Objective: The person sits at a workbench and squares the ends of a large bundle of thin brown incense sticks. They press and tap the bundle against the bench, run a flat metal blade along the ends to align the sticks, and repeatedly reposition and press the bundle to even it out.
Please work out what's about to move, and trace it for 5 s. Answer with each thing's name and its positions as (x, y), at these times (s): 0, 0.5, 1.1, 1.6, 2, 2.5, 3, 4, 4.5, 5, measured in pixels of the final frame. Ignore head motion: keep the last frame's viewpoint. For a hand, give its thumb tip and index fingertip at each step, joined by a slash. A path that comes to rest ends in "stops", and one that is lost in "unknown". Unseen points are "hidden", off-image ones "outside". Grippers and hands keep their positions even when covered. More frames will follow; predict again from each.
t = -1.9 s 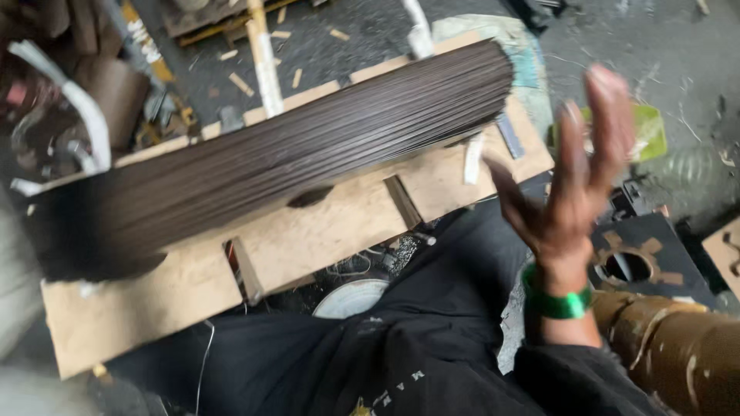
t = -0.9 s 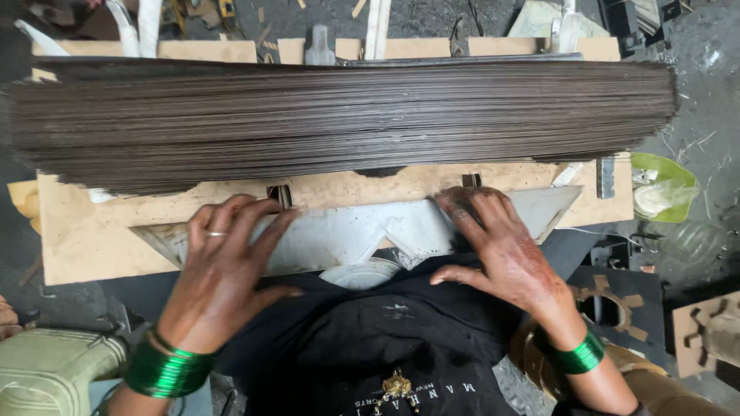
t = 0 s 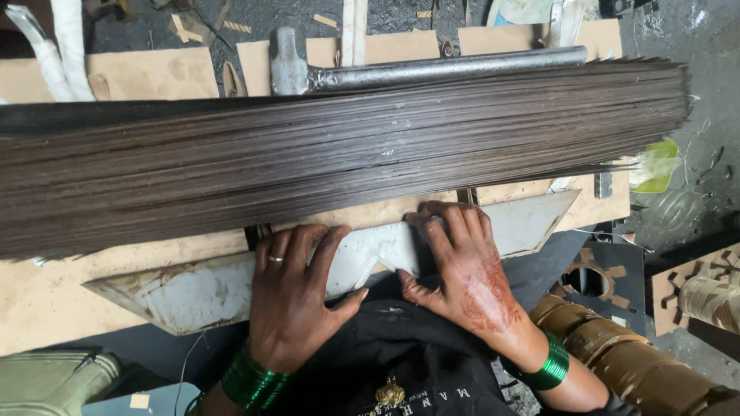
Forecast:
thin notched metal sheet: hidden hidden (381, 258) (331, 226) (334, 230) (321, 230) (392, 186) (364, 214) (363, 221) (356, 207)
left hand: (360, 295)/(343, 228) (361, 295)/(343, 230) (300, 285)/(301, 270) outside outside outside outside (74, 241)/(31, 243) (75, 240)/(30, 244) (80, 245)/(41, 255)
right hand: (400, 276)/(415, 214) (400, 277)/(417, 215) (456, 248)/(468, 234) (451, 216)/(459, 206) (441, 215)/(449, 206) (430, 194)/(439, 183) (450, 214)/(452, 200) (417, 215)/(431, 213) (416, 220)/(420, 206) (448, 186)/(462, 192)

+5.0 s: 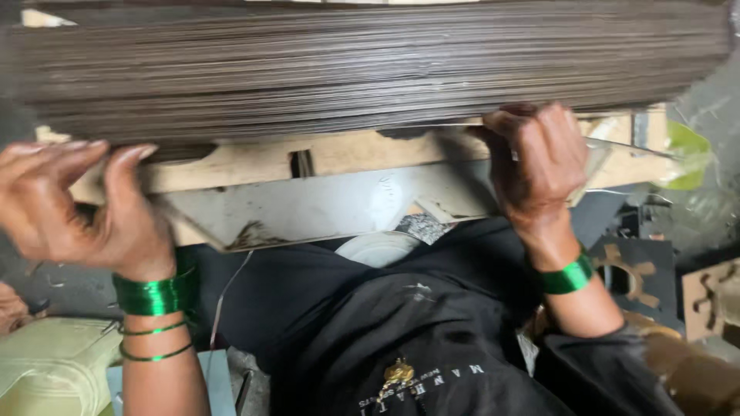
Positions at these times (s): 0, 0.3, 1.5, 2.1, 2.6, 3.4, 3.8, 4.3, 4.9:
thin notched metal sheet: (399, 127) (404, 128) (416, 121) (404, 114) (398, 111) (404, 114) (411, 120) (409, 127) (405, 134)
knife with black taped handle: hidden hidden hidden hidden hidden hidden outside (541, 156) (546, 149)
left hand: (149, 153)/(118, 151) (169, 162)/(138, 170) (363, 126)/(359, 131) (359, 122)/(358, 123) (362, 120)/(364, 122) (358, 118)/(360, 125) (369, 123)/(362, 127) (374, 130)/(369, 131) (367, 128)/(372, 127)
right hand: (485, 114)/(499, 114) (487, 129)/(505, 123) (491, 127)/(510, 124) (626, 140)/(612, 112) (642, 139)/(620, 111) (638, 144)/(625, 120) outside (566, 169)/(566, 158) (563, 158)/(547, 157)

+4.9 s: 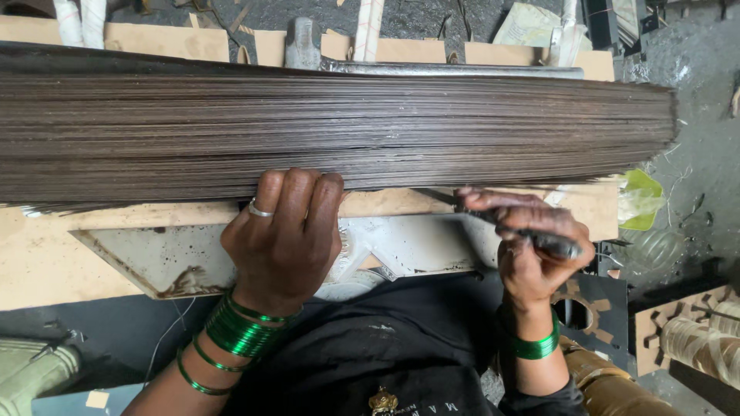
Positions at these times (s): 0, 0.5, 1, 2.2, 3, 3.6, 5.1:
knife with black taped handle: (503, 222) (469, 254) (489, 225) (503, 106) stops
left hand: (324, 181)/(329, 182) (313, 202)/(324, 204) (334, 181)/(323, 211) (203, 193)/(202, 201) (176, 193)/(176, 202) (161, 211)/(175, 223) (349, 275)/(328, 223)
right hand: (519, 232)/(506, 224) (472, 269)/(481, 276) (514, 247)/(504, 238) (509, 182)/(528, 173) (520, 183)/(518, 188) (534, 190)/(529, 200) (395, 272)/(412, 224)

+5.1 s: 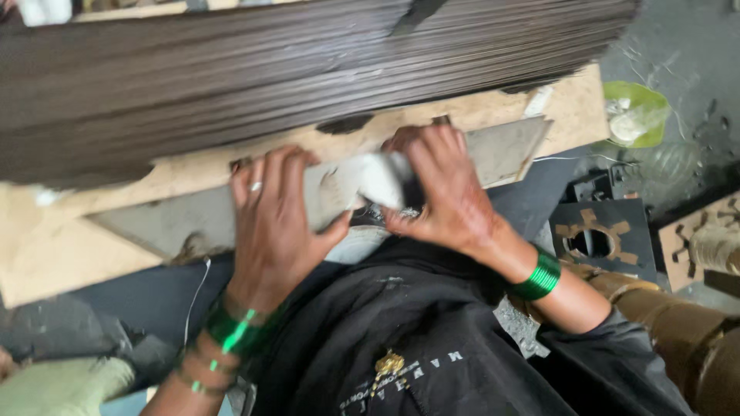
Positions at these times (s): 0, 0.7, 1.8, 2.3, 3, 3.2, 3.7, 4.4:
thin notched metal sheet: (364, 173) (390, 172) (395, 130) (401, 129) (401, 123) (407, 129) (395, 137) (376, 128)
left hand: (345, 218)/(313, 168) (312, 207)/(324, 179) (373, 157)/(388, 122) (357, 152)/(358, 123) (342, 152)/(345, 127) (355, 158)/(359, 127) (321, 167)/(325, 145) (265, 162)/(263, 148)
right hand: (388, 207)/(392, 152) (592, 110)/(581, 95) (621, 60)/(623, 59) (637, 61)/(641, 65) (622, 65)/(633, 74) (632, 60)/(637, 71) (624, 60)/(628, 68) (608, 70)/(624, 70)

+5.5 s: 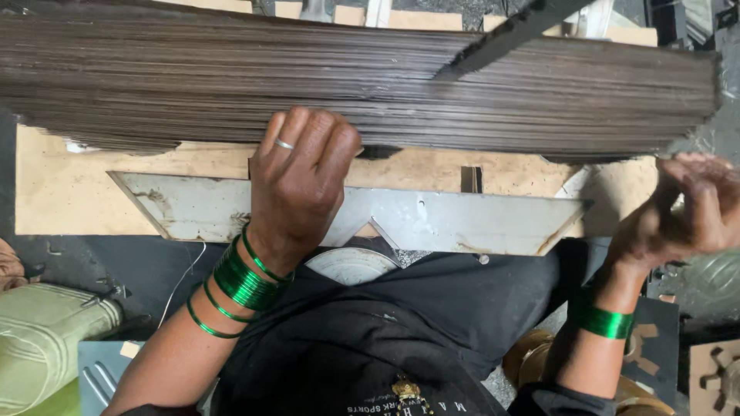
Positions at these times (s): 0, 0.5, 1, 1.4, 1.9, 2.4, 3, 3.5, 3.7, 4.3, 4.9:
stack of notched grey metal plates: (370, 206) (370, 206) (370, 206) (370, 206) (370, 206) (365, 206) (356, 210) (333, 210) stops
thin notched metal sheet: hidden hidden hidden hidden hidden hidden hidden (382, 227) (356, 226) (321, 196) (469, 172)
left hand: (346, 144)/(344, 147) (350, 148)/(353, 141) (220, 156)/(213, 146) (205, 160)/(195, 169) (196, 172)/(188, 175) (352, 253)/(337, 176) (362, 247)/(341, 176) (323, 236)/(332, 218) (108, 201)/(104, 195) (22, 153)/(3, 156) (270, 206)/(211, 153)
right hand: (663, 172)/(664, 175) (679, 172)/(677, 165) (647, 154)/(643, 167) (623, 163)/(615, 174) (608, 165)/(596, 173) (411, 234)/(420, 185) (397, 231)/(406, 171) (444, 229)/(444, 213) (449, 236)/(438, 221) (420, 204)/(413, 197) (512, 236)/(523, 226)

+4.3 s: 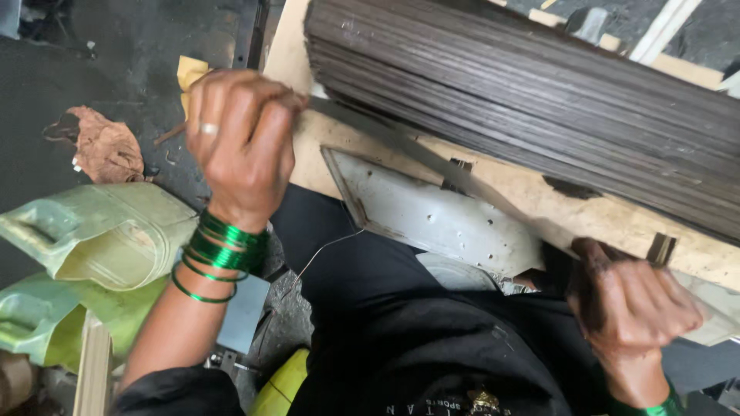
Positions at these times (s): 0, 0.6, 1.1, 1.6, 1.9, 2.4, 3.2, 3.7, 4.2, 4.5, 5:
thin notched metal sheet: (538, 228) (638, 232) (614, 251) (568, 208) (571, 195) (601, 200) (567, 220) (561, 213) (557, 210) (553, 210) (594, 194)
left hand: (296, 107)/(289, 108) (450, 209)/(441, 152) (417, 187)/(412, 152) (327, 96)/(325, 92) (330, 80)/(323, 84) (320, 77)/(321, 76) (335, 103)/(313, 91) (336, 100)/(315, 80) (337, 95)/(315, 76) (337, 97)/(316, 80) (344, 106)/(321, 92)
right hand: (596, 255)/(593, 246) (668, 314)/(687, 309) (662, 309)/(677, 303) (624, 256)/(626, 248) (626, 230)/(622, 225) (638, 237)/(640, 222) (595, 269)/(616, 257) (587, 259)/(608, 248) (581, 255)/(602, 247) (595, 249)/(593, 222) (659, 213)/(673, 212)

